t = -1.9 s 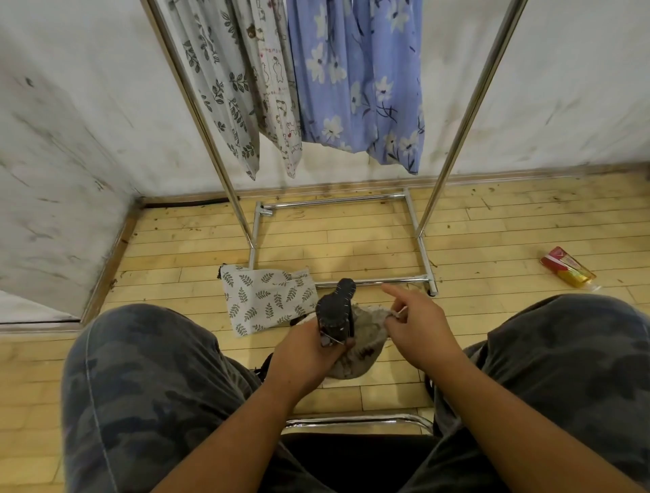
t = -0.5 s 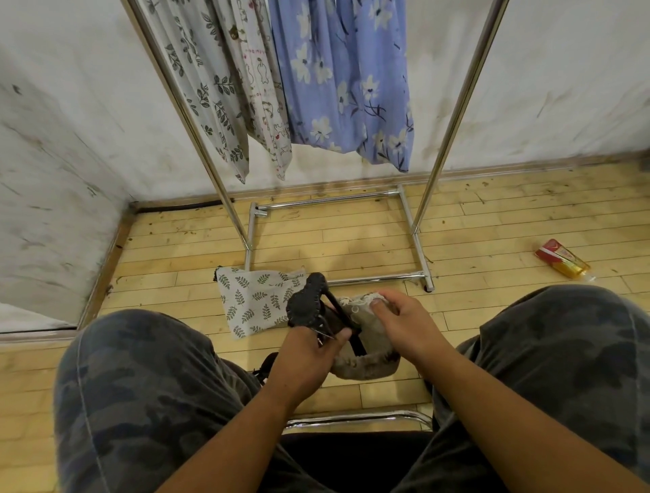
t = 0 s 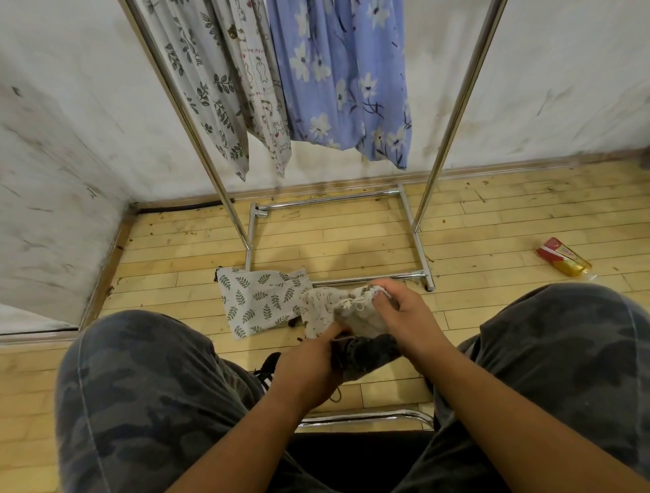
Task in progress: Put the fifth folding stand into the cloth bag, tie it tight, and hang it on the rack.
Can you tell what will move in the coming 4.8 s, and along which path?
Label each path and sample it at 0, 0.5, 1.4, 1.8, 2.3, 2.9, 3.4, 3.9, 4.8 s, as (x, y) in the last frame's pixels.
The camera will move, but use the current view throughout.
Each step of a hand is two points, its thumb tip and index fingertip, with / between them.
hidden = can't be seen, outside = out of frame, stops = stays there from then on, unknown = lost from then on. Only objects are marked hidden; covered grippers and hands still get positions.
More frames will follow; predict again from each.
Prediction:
black folding stand: (361, 353) (347, 344) (363, 327) (374, 315) (379, 311) (377, 309) (384, 304) (377, 309) (354, 328)
cream cartoon-print drawstring bag: (343, 315) (339, 326) (341, 341) (347, 331) (354, 320) (353, 317) (362, 310) (359, 316) (364, 325)
left hand: (352, 360)/(355, 323) (336, 362)/(336, 325) (325, 322)/(323, 302) (312, 315)/(312, 306) (334, 325)/(333, 331) (323, 322)/(330, 328) (325, 316)/(332, 324) (332, 310)/(338, 314) (346, 324)/(345, 311)
right hand: (375, 290)/(360, 290) (359, 298)/(344, 299) (346, 329)/(342, 331) (359, 314)/(358, 318) (364, 304)/(364, 310) (362, 304)/(362, 308) (371, 295)/(370, 296) (363, 303)/(363, 306) (377, 307)/(371, 297)

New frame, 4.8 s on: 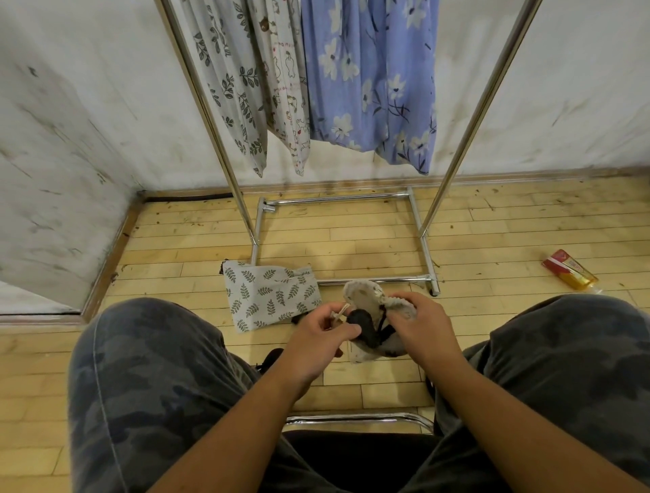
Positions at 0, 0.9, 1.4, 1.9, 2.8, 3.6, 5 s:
black folding stand: (366, 328) (361, 325) (344, 322) (345, 325) (347, 336) (346, 341) (349, 351)
cream cartoon-print drawstring bag: (376, 325) (377, 326) (368, 320) (367, 325) (356, 336) (355, 341) (368, 375)
left hand: (358, 324)/(358, 310) (351, 317)/(352, 307) (335, 308)/(339, 303) (333, 307)/(336, 302) (338, 314)/(340, 307) (353, 313)/(358, 312) (359, 311)/(357, 343)
right hand: (389, 308)/(384, 298) (395, 299)/(392, 308) (396, 303)/(398, 304) (397, 310)/(395, 326) (367, 318)/(355, 302) (361, 329)/(344, 308) (353, 338)/(347, 317)

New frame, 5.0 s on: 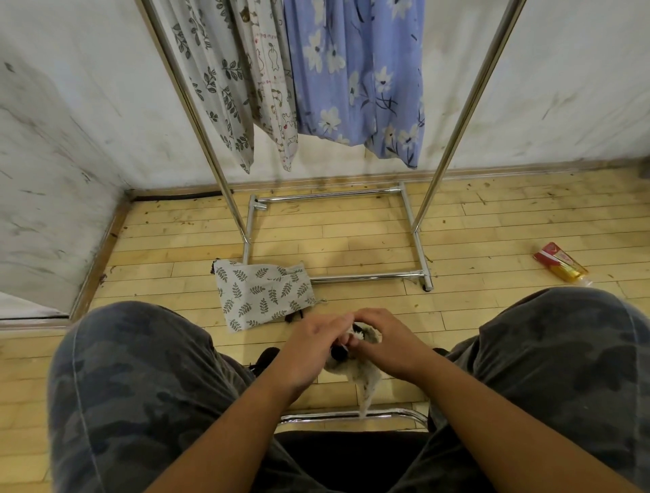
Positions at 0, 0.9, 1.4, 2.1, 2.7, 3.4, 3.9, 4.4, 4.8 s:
black folding stand: (340, 351) hidden hidden hidden (348, 321) (338, 335) hidden hidden hidden
cream cartoon-print drawstring bag: (360, 374) (365, 374) (358, 376) (362, 375) (369, 343) (340, 381) (357, 382) (356, 378) (334, 360)
left hand: (349, 310)/(347, 343) (372, 342)/(367, 355) (364, 326)/(364, 337) (370, 327)/(369, 334) (361, 335)/(345, 294) (356, 340)/(357, 328) (343, 342)/(348, 326) (343, 349)/(336, 321) (349, 299)/(360, 309)
right hand: (345, 337)/(338, 316) (352, 352)/(339, 332) (351, 336)/(344, 326) (356, 338)/(342, 333) (360, 298)/(359, 312) (341, 317)/(347, 334) (331, 311)/(328, 331) (328, 311)/(333, 335) (340, 295)/(340, 310)

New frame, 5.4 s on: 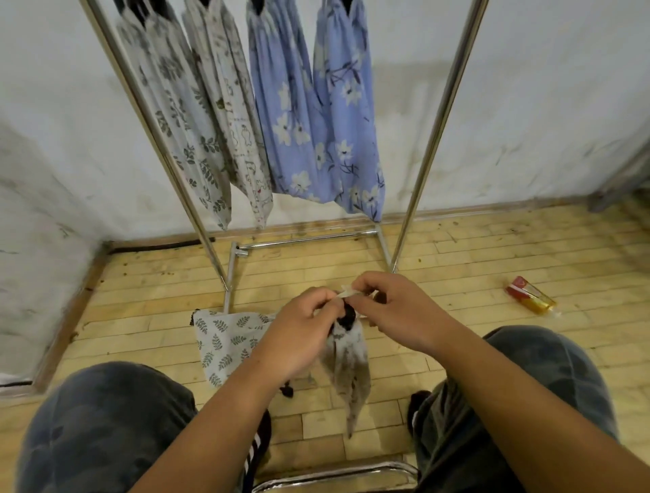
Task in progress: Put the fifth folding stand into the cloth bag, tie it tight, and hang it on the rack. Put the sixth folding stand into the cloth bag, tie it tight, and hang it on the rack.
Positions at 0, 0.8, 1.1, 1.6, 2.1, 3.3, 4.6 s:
black folding stand: (346, 317) (396, 141) (413, 55) outside outside (383, 0) hidden
cream cartoon-print drawstring bag: (347, 366) (369, 227) (392, 167) (387, 98) (390, 121) (387, 184) (387, 184)
left hand: (341, 297)/(345, 319) (408, 75)/(409, 107) outside/(425, 3) outside outside (293, 149)/(303, 156) (284, 304)/(287, 308)
right hand: (348, 296)/(350, 310) (406, 84)/(400, 96) outside outside outside (333, 174)/(329, 176) (317, 306)/(315, 303)

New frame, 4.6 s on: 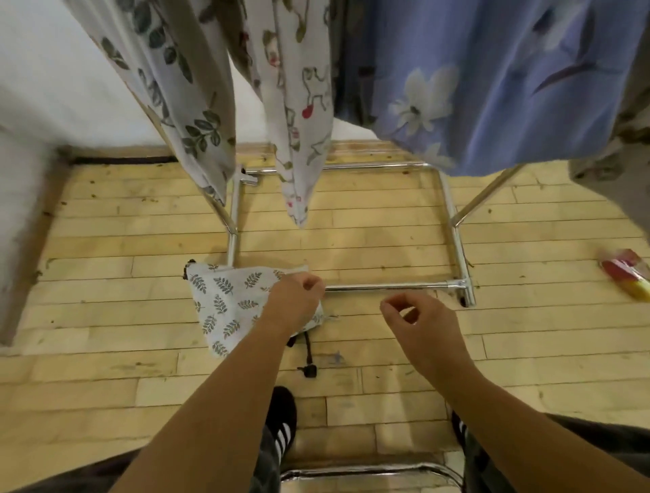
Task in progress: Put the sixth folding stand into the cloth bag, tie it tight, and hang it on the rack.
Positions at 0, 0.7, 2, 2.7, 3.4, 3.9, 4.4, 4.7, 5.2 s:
white fern-print drawstring bag: (244, 305) (253, 300) (353, 322) (426, 336) (394, 337) (384, 308) (393, 284) (411, 265) (406, 266)
left hand: (320, 281)/(323, 283) (315, 322)/(315, 314) (352, 301)/(346, 300) (429, 330)/(423, 333) (349, 313)/(365, 301) (362, 325)/(355, 280) (372, 305)/(368, 265) (395, 284)/(395, 251) (387, 284)/(392, 255)
right hand: (382, 306)/(381, 303) (371, 318)/(368, 319) (425, 321)/(418, 329) (409, 319)/(402, 324) (428, 337)/(431, 338) (434, 312)/(431, 324) (448, 302)/(452, 298) (446, 299)/(454, 293) (451, 307)/(443, 308)

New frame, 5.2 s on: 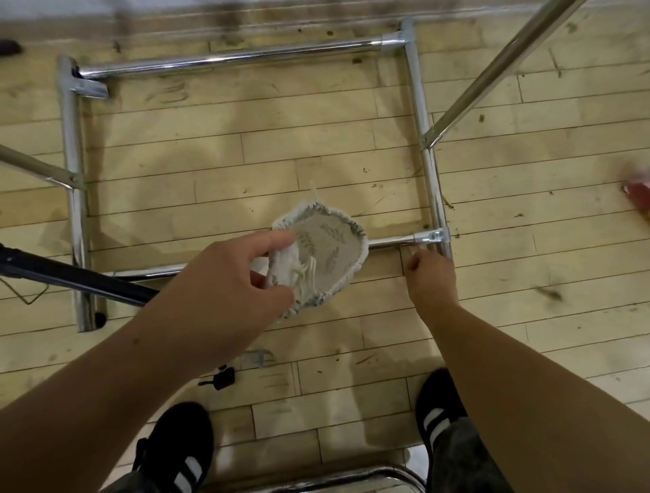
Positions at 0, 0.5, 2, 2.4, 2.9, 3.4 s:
white fern-print drawstring bag: (318, 254) (319, 264) outside hidden hidden hidden
left hand: (289, 286)/(300, 224) (293, 299)/(308, 239) outside/(151, 403) unknown
right hand: (419, 270)/(407, 271) (425, 278)/(417, 269) (379, 347)/(365, 372) unknown

